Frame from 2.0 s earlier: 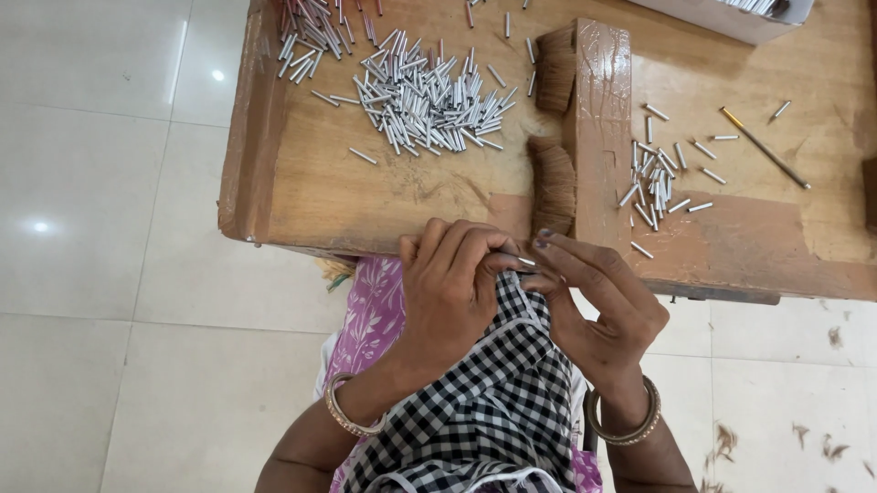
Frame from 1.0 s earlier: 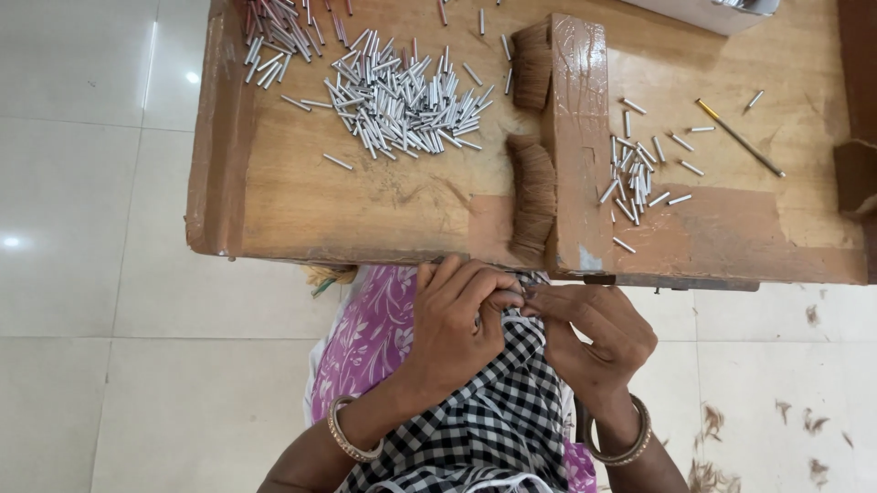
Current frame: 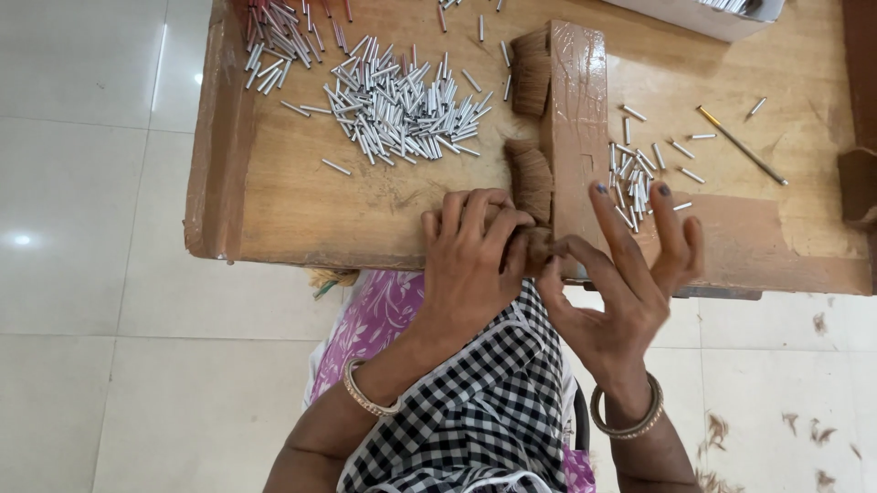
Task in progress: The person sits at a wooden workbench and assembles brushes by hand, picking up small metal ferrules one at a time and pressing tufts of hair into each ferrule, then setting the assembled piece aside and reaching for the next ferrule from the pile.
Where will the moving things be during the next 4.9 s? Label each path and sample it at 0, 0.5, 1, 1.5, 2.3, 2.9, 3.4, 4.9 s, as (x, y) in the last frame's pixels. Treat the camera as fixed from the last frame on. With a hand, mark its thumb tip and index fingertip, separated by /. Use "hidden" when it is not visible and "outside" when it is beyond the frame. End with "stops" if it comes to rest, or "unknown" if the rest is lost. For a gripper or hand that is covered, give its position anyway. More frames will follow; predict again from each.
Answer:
small silver metal ferrule: (336, 167) (336, 167) (336, 167) (379, 179) (503, 267) (495, 262) (489, 258) hidden
tuft of brown hair: (543, 248) (547, 251) (523, 276) (519, 275) (513, 272) (508, 265) (504, 259) hidden
left hand: (522, 244)/(523, 221) (543, 266)/(538, 256) (527, 283)/(524, 272) (360, 183)/(356, 176) (483, 258)/(481, 249) (473, 254)/(472, 249) (468, 263)/(474, 250) (512, 289)/(494, 222)
right hand: (555, 258)/(560, 251) (542, 277)/(569, 244) (535, 276)/(535, 266) (533, 267)/(516, 261) (549, 261)/(532, 259) (521, 264)/(505, 255) (501, 284)/(505, 281) (538, 249)/(536, 247)

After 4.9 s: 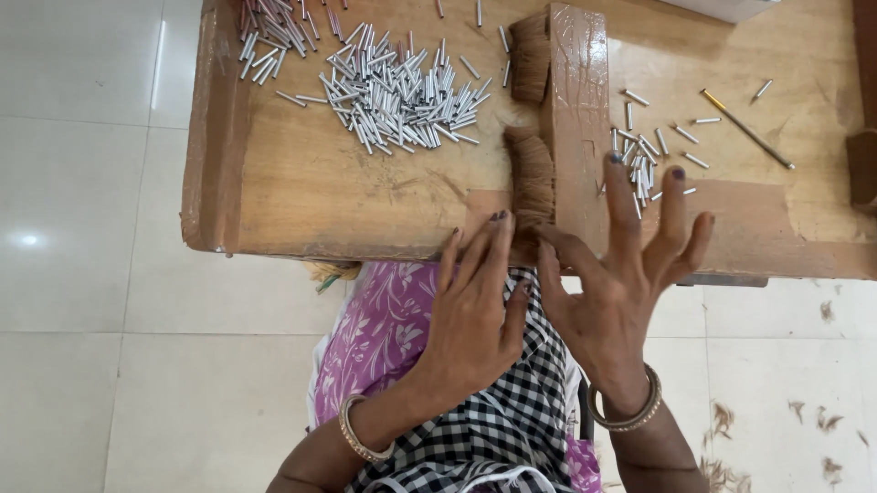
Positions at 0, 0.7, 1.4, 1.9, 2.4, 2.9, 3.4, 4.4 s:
small silver metal ferrule: hidden hidden hidden hidden (478, 196) (535, 273) (520, 269) (492, 261)
tuft of brown hair: hidden (546, 257) (536, 266) (534, 270) (535, 255) (547, 276) (536, 272) (515, 263)
left hand: (519, 286)/(502, 217) (530, 237)/(531, 212) (533, 281)/(529, 268) (421, 162)/(431, 143) (471, 193)/(464, 181) (524, 264)/(519, 264) (501, 249)/(500, 246) (467, 265)/(479, 249)
right hand: (546, 245)/(544, 243) (570, 260)/(571, 258) (567, 250)/(555, 260) (573, 261)/(556, 255) (560, 259)/(554, 257) (566, 264)/(564, 265) (550, 263)/(534, 255) (561, 256)/(549, 246)

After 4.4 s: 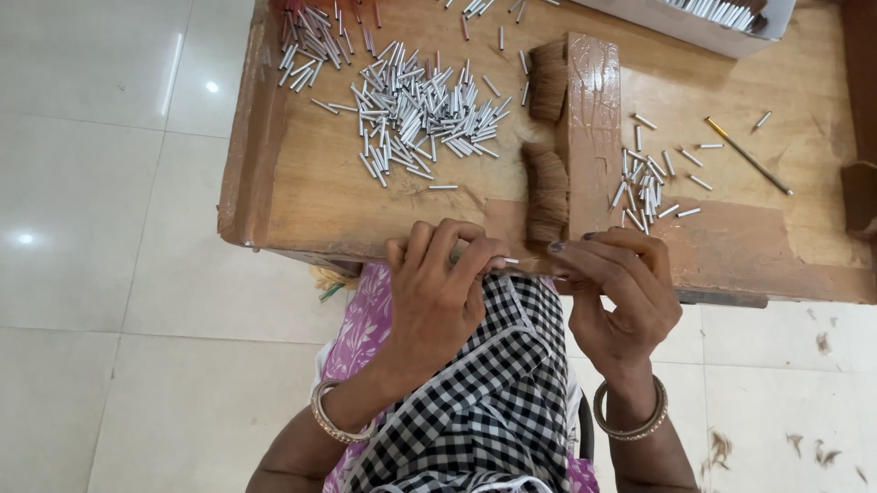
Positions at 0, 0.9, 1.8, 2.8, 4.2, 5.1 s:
small silver metal ferrule: (510, 260) (521, 269) (500, 248) hidden (696, 152) (696, 152)
tuft of brown hair: (532, 263) (537, 274) (516, 253) hidden hidden hidden
left hand: (486, 263)/(499, 248) (491, 270)/(506, 256) (469, 259)/(486, 241) (509, 276)/(520, 276) (447, 333)/(453, 318) (510, 240)/(513, 179)
right hand: (575, 259)/(565, 247) (584, 269)/(561, 264) (560, 268)/(560, 264) (556, 275)/(546, 273) (625, 205)/(638, 190) (553, 248)/(555, 235)

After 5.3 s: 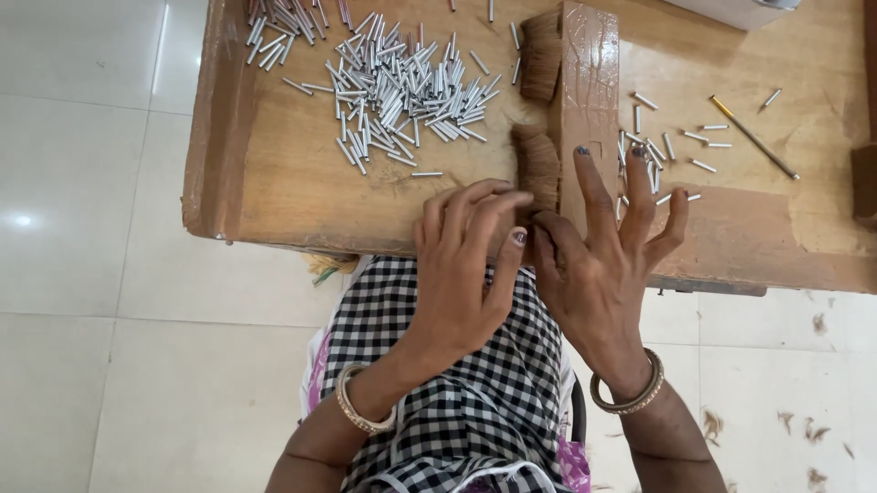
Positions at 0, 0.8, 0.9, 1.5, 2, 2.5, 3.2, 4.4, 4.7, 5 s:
small silver metal ferrule: (426, 174) (426, 174) (426, 174) (426, 174) (474, 211) (519, 270) hidden (483, 258) stops
tuft of brown hair: hidden (551, 253) (545, 246) (508, 262) (515, 251) (531, 276) hidden (499, 263) stops
left hand: (517, 239)/(514, 190) (540, 252)/(544, 232) (543, 258)/(537, 245) (505, 272)/(500, 262) (455, 208)/(447, 199) (503, 260)/(502, 261) (488, 250)/(484, 246) (457, 258)/(465, 246) stops
right hand: (536, 233)/(544, 222) (560, 265)/(576, 258) (555, 258)/(574, 246) (536, 259)/(526, 254) (546, 257)/(536, 251) (553, 266)/(545, 262) (527, 261)/(518, 248) (514, 257)/(513, 246) (537, 249)/(517, 250) (560, 248)/(547, 248)

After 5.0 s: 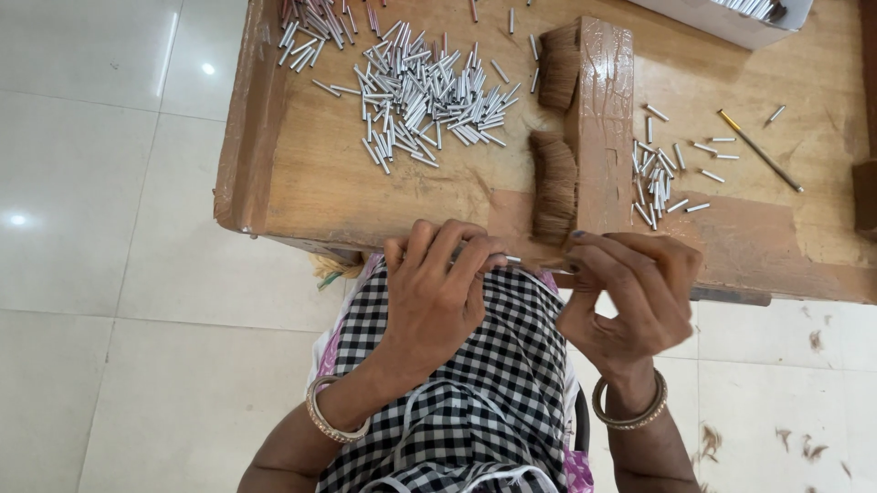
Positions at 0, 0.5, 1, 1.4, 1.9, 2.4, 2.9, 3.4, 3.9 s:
small silver metal ferrule: (511, 259) (502, 245) (501, 242) (507, 247) (536, 234) (565, 221) (594, 207) stops
tuft of brown hair: (530, 263) (523, 250) (522, 246) (528, 252) hidden hidden hidden hidden hidden
left hand: (489, 260)/(499, 248) (479, 245)/(488, 233) (486, 240)/(490, 233) (489, 248)/(494, 239) (514, 257)/(511, 253) (519, 280)/(525, 286) (518, 210)/(531, 155) (536, 243)/(546, 210) (546, 236)/(548, 212)
right hand: (589, 251)/(578, 251) (571, 264)/(559, 241) (587, 264)/(576, 252) (568, 268)/(558, 246) (548, 268)/(541, 247) (566, 287)/(556, 284) (557, 246)/(563, 235) (552, 235)/(564, 236) (588, 258)/(588, 255)

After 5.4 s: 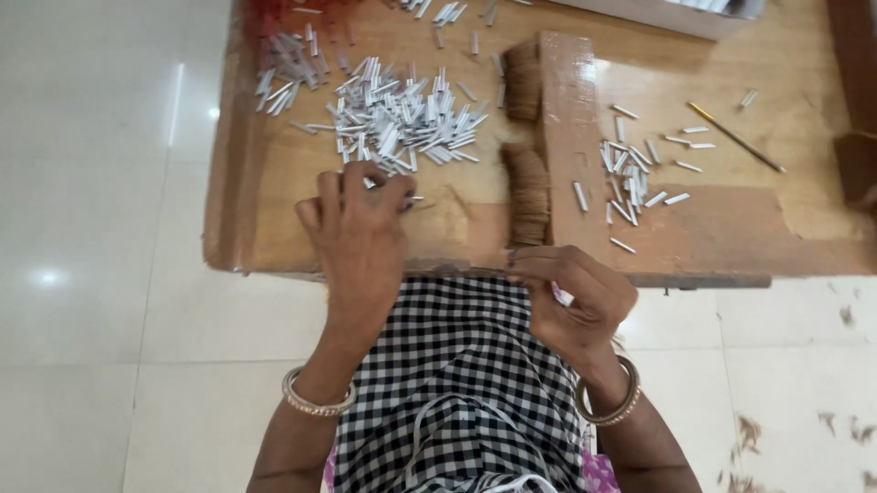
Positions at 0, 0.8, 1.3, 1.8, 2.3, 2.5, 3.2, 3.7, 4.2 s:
small silver metal ferrule: (414, 200) hidden hidden hidden (493, 267) (479, 262) hidden hidden hidden
tuft of brown hair: (502, 264) hidden hidden hidden (513, 266) (495, 261) (460, 246) (467, 243) (475, 242)
left hand: (403, 201)/(411, 189) (512, 310)/(528, 307) unknown
right hand: (536, 265)/(522, 266) (571, 323)/(569, 316) (555, 364)/(565, 322) (552, 346)/(548, 319) (517, 274)/(523, 239) (528, 256)/(510, 243) (497, 273)/(507, 216) (493, 253)/(477, 218) (491, 278)/(504, 221)

